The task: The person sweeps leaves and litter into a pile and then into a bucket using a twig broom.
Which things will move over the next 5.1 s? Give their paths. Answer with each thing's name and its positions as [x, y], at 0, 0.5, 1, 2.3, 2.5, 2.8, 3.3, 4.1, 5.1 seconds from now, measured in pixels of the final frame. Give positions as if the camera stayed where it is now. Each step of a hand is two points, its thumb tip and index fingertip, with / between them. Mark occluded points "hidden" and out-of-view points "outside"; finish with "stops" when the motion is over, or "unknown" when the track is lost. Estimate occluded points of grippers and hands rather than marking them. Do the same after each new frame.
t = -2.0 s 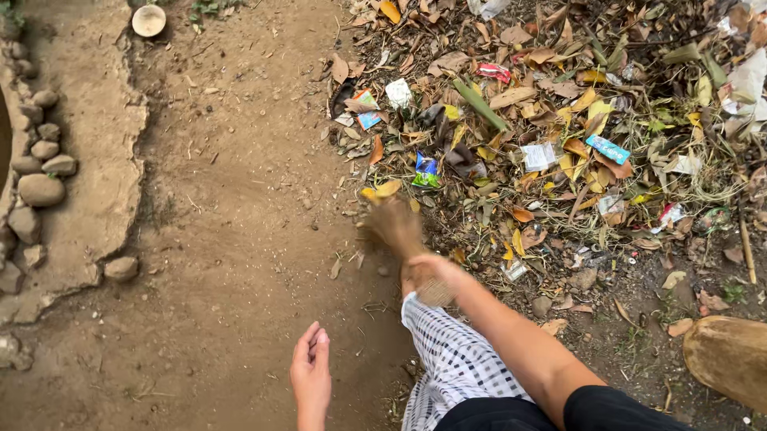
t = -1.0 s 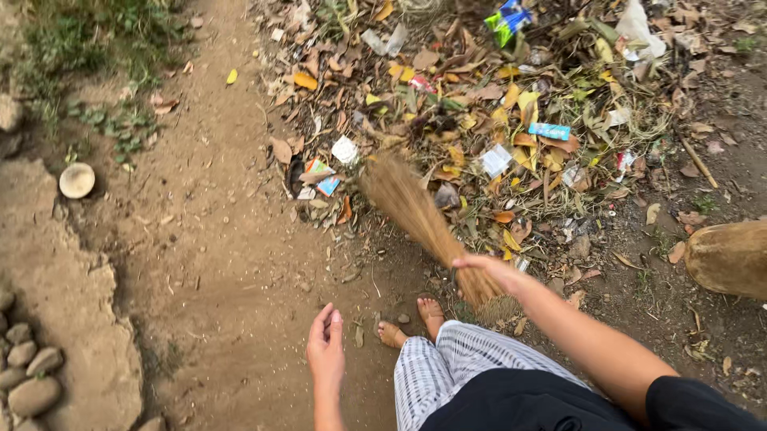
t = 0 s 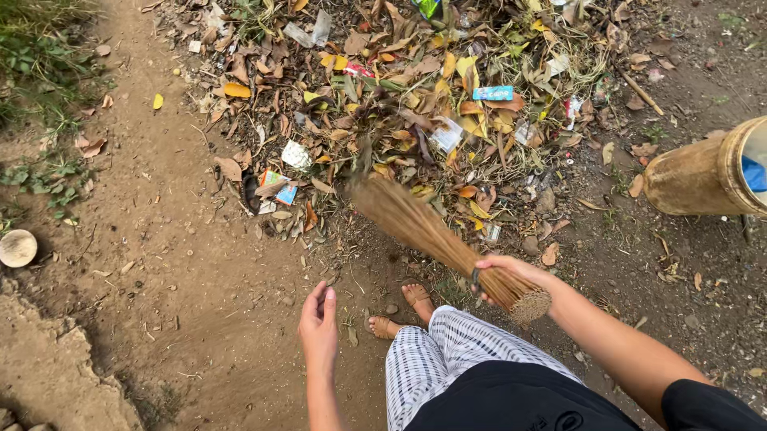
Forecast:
twig broom: [441, 243] [474, 191] [493, 264] [528, 188] [560, 164] [595, 248] [536, 195] [538, 232] [380, 232]
left hand: [330, 293]/[323, 283] [335, 297]/[329, 286] [365, 276]/[357, 266] [395, 257]/[387, 245] [409, 249]/[401, 238] [412, 238]/[406, 227] [401, 248]/[394, 238] [371, 267]/[364, 255] [317, 308]/[310, 299]
right hand: [477, 265]/[472, 275] [488, 215]/[485, 221] [527, 274]/[518, 287] [547, 231]/[540, 223] [587, 230]/[579, 215] [613, 273]/[591, 280] [544, 213]/[526, 219] [542, 212]/[533, 220] [416, 255]/[410, 254]

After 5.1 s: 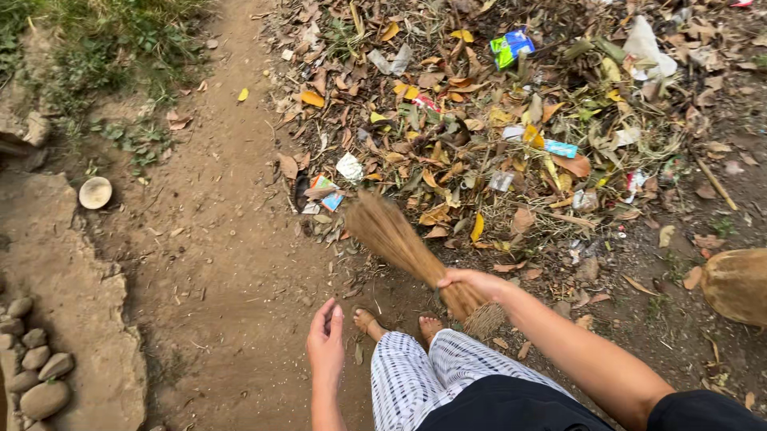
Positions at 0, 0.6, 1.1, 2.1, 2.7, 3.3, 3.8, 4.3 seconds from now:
twig broom: [413, 254] [371, 245] [441, 172] [430, 223] [296, 227] [314, 223] [336, 182] [287, 250]
orange and blue printed wrapper: [326, 193] [326, 193] [326, 193] [326, 193] [322, 189] [317, 184] [314, 147] [315, 141]
left hand: [339, 310]/[335, 300] [272, 324]/[269, 316] [295, 265]/[294, 257] [325, 294]/[323, 285] [319, 252]/[332, 252] [330, 233]/[334, 240] [314, 239]/[319, 218] [305, 260]/[314, 266]
right hand: [443, 284]/[437, 283] [378, 259]/[384, 265] [424, 243]/[450, 215] [425, 263]/[443, 243] [320, 265]/[330, 238] [394, 231]/[402, 236] [385, 228]/[393, 231] [384, 236]/[391, 240]

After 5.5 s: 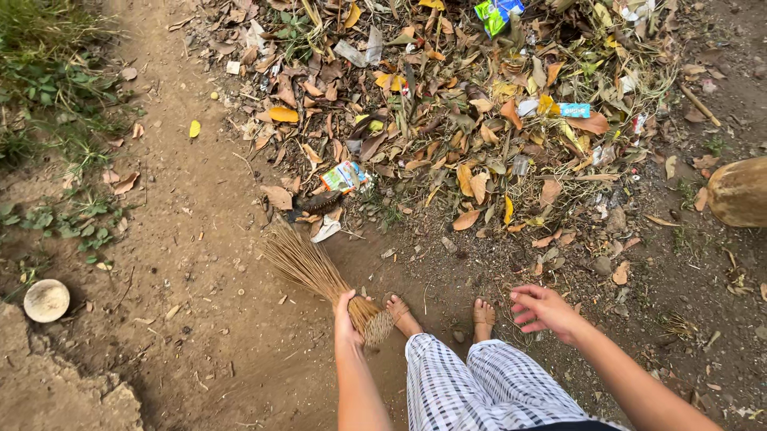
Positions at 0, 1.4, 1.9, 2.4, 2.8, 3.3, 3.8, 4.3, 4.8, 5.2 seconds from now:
twig broom: [327, 283] [332, 247] [368, 171] [267, 238] [334, 147] [260, 178] [317, 188] [344, 115] [328, 198] [383, 130]
orange and blue printed wrapper: [345, 177] [345, 177] [365, 21] [379, 36] [379, 36] [379, 36] [379, 36] hidden hidden hidden
white foil wrapper: hidden hidden [351, 146] [358, 152] [358, 152] [358, 152] [358, 152] [358, 152] [358, 152] [382, 125]
left hand: [354, 291]/[354, 292] [363, 261]/[365, 265] [379, 251]/[356, 223] [292, 243]/[299, 246] [338, 190]/[337, 181] [266, 221]/[259, 209] [332, 206]/[343, 215] [326, 165]/[335, 160] [247, 177]/[251, 179] [223, 174]/[226, 175]
right hand: [514, 296]/[511, 293] [464, 239]/[467, 237] [448, 201]/[451, 203] [437, 199]/[442, 202] [407, 213]/[416, 214] [393, 204]/[403, 203] [394, 205]/[405, 209] [329, 162]/[350, 164] [332, 199]/[338, 217] [377, 154]/[393, 153]

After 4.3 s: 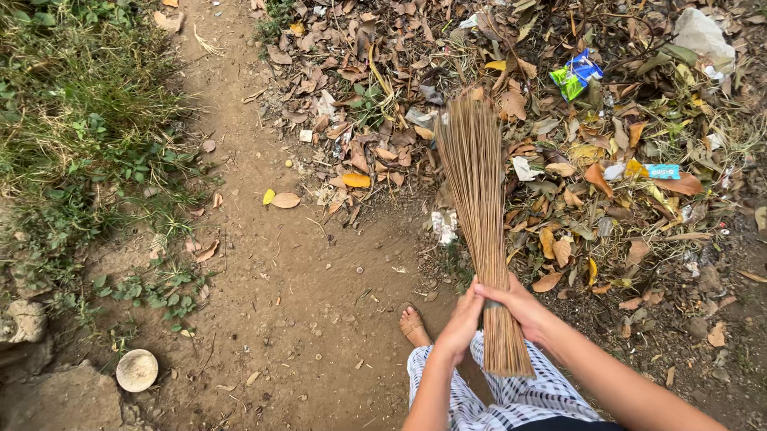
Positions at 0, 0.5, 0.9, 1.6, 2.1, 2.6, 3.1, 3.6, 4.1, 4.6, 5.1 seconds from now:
twig broom: [485, 233] [458, 307] [512, 236] [357, 280] [357, 208] [315, 197] [245, 399] [253, 371] [257, 357] outside [198, 369]
white foil wrapper: [445, 225] [445, 225] [466, 195] [476, 197] stops
left hand: [478, 291]/[474, 276] [382, 292]/[379, 287] [365, 295]/[360, 289] [285, 333]/[281, 325] [257, 308]/[252, 306] [229, 327]/[223, 324] outside outside outside outside outside
right hand: [480, 287]/[487, 276] [470, 313]/[467, 323] [513, 265]/[520, 255] [375, 285]/[370, 294] [372, 211]/[377, 224] [317, 226]/[325, 229] [250, 407]/[265, 404] [271, 358]/[282, 359] [272, 365]/[292, 349] outside [214, 365]/[237, 354]

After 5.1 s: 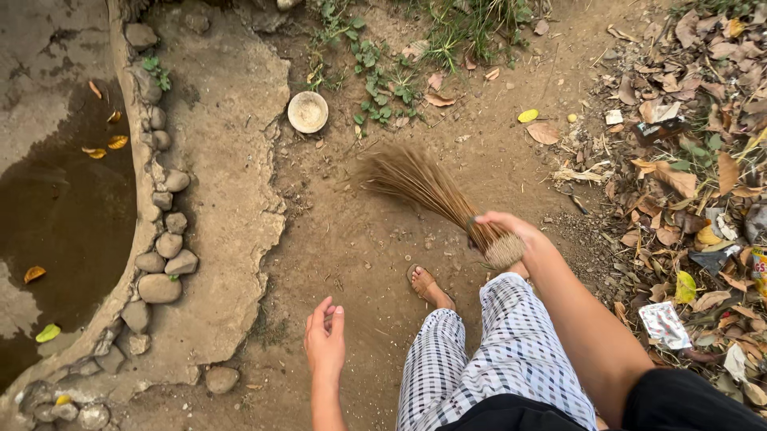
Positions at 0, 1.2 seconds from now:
twig broom: [443, 201] [456, 163]
left hand: [339, 310]/[329, 299] [328, 213]/[321, 205]
right hand: [474, 221]/[469, 225] [469, 193]/[467, 192]

